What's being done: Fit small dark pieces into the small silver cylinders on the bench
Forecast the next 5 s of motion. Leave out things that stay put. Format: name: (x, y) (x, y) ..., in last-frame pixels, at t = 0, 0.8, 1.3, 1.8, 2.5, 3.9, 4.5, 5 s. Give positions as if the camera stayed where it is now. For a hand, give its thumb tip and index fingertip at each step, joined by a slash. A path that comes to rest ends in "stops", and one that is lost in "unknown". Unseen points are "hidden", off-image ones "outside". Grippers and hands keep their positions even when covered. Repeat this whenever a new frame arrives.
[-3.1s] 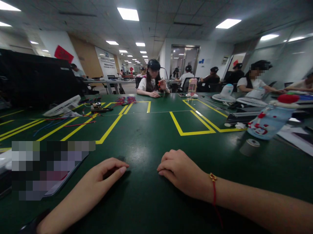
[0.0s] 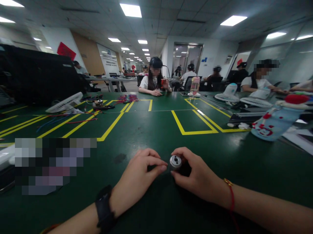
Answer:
small silver cylinder: (175, 164) (227, 153) (253, 148) (253, 148) hidden (208, 148) (248, 148) (248, 148)
small dark ring piece: (167, 164) (166, 171) (166, 171) (166, 171) (166, 171) (166, 171) (166, 171) hidden
left hand: (165, 166)/(168, 167) (131, 161)/(134, 160) (131, 162)/(134, 162) (132, 163)/(135, 164) (133, 164)/(135, 165) (148, 163)/(154, 157) (132, 166)/(135, 163) (131, 167)/(134, 162)
right hand: (176, 173)/(172, 157) (230, 147)/(240, 131) (204, 143)/(204, 142) unknown

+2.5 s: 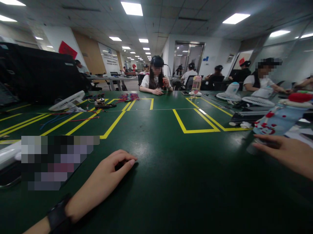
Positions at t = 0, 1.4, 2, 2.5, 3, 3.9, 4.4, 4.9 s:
small silver cylinder: hidden (211, 146) (250, 147) (250, 147) (250, 147) (173, 159) (176, 160) (254, 144)
small dark ring piece: (168, 169) (168, 169) (168, 169) hidden hidden (171, 153) (168, 166) (167, 167)
left hand: (136, 161)/(137, 162) (151, 160)/(157, 155) (135, 163)/(138, 160) (133, 164)/(137, 160) (133, 164)/(138, 160) (169, 155)/(172, 152) (167, 168)/(171, 165) (130, 163)/(134, 159)

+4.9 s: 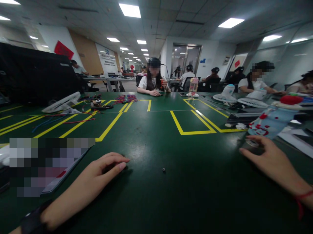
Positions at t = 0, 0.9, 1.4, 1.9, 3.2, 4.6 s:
small silver cylinder: (249, 146) (248, 148) (248, 148) (248, 148) (168, 165) (243, 151)
small dark ring piece: (164, 170) hidden hidden hidden (170, 156) hidden
left hand: (125, 166)/(130, 162) (129, 166)/(132, 168) (129, 167)/(132, 168) (129, 168)/(133, 168) (167, 154)/(170, 157) (130, 163)/(134, 163)
right hand: (242, 148)/(251, 137) (255, 142)/(259, 143) (254, 139)/(259, 140) (257, 141)/(256, 140) (167, 176)/(165, 154) (174, 164)/(173, 164)

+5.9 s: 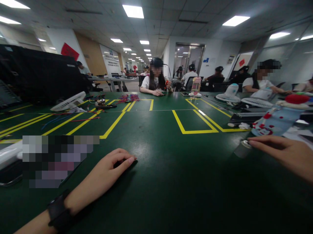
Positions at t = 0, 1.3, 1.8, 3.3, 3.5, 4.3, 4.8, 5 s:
small silver cylinder: (243, 149) (166, 164) (170, 163) (255, 149) (255, 149) (255, 149) (255, 149) (248, 144)
small dark ring piece: (248, 141) (167, 159) (165, 153) hidden hidden hidden hidden hidden
left hand: (134, 160)/(138, 161) (143, 159)/(146, 157) (164, 155)/(167, 159) (132, 163)/(135, 154) (131, 162)/(135, 154) (132, 165)/(137, 160) (133, 165)/(138, 161) (134, 166)/(139, 162)
right hand: (253, 145)/(253, 142) (166, 175)/(167, 149) (170, 172)/(167, 154) (165, 171)/(164, 167) (194, 150)/(192, 150) (259, 138)/(262, 140) (260, 143)/(258, 137) (246, 142)/(248, 135)

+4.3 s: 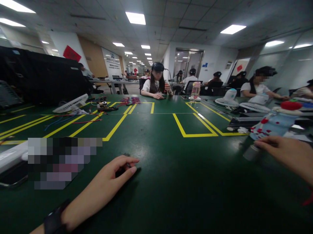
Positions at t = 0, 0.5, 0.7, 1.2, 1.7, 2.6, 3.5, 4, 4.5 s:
small silver cylinder: (252, 153) (252, 153) (246, 147) (167, 167) (174, 165) (248, 154) (248, 154) (248, 154) hidden
small dark ring piece: hidden hidden hidden hidden (164, 161) (163, 173) (251, 146) (250, 145) hidden
left hand: (136, 167)/(140, 162) (137, 167)/(141, 164) (137, 168)/(141, 164) (142, 166)/(146, 162) (163, 162)/(166, 163) (138, 162)/(140, 160) (137, 165)/(139, 163) stops
right hand: (256, 142)/(259, 144) (257, 147)/(255, 141) (244, 146)/(246, 138) (165, 179)/(161, 153) (175, 176)/(170, 160) (205, 167)/(202, 150) (256, 146)/(257, 146) (252, 145)/(253, 147) unknown

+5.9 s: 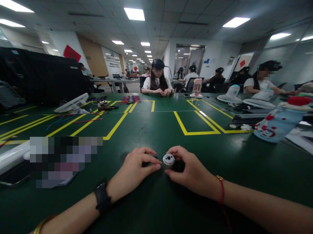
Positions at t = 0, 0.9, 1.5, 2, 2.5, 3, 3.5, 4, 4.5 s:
small silver cylinder: (168, 162) (249, 153) (249, 153) (249, 153) (249, 153) (192, 155) (168, 162) (177, 159) (247, 149)
small dark ring piece: (162, 165) (160, 168) hidden hidden hidden hidden (168, 155) (165, 164) (164, 165)
left hand: (159, 164)/(162, 164) (136, 161)/(138, 152) (138, 164)/(140, 158) (138, 165)/(141, 160) (139, 165)/(142, 161) (139, 165)/(142, 161) (165, 155)/(168, 156) (164, 164)/(166, 161) (130, 160)/(133, 155)
right hand: (169, 173)/(167, 156) (203, 164)/(200, 147) (250, 138)/(251, 137) unknown

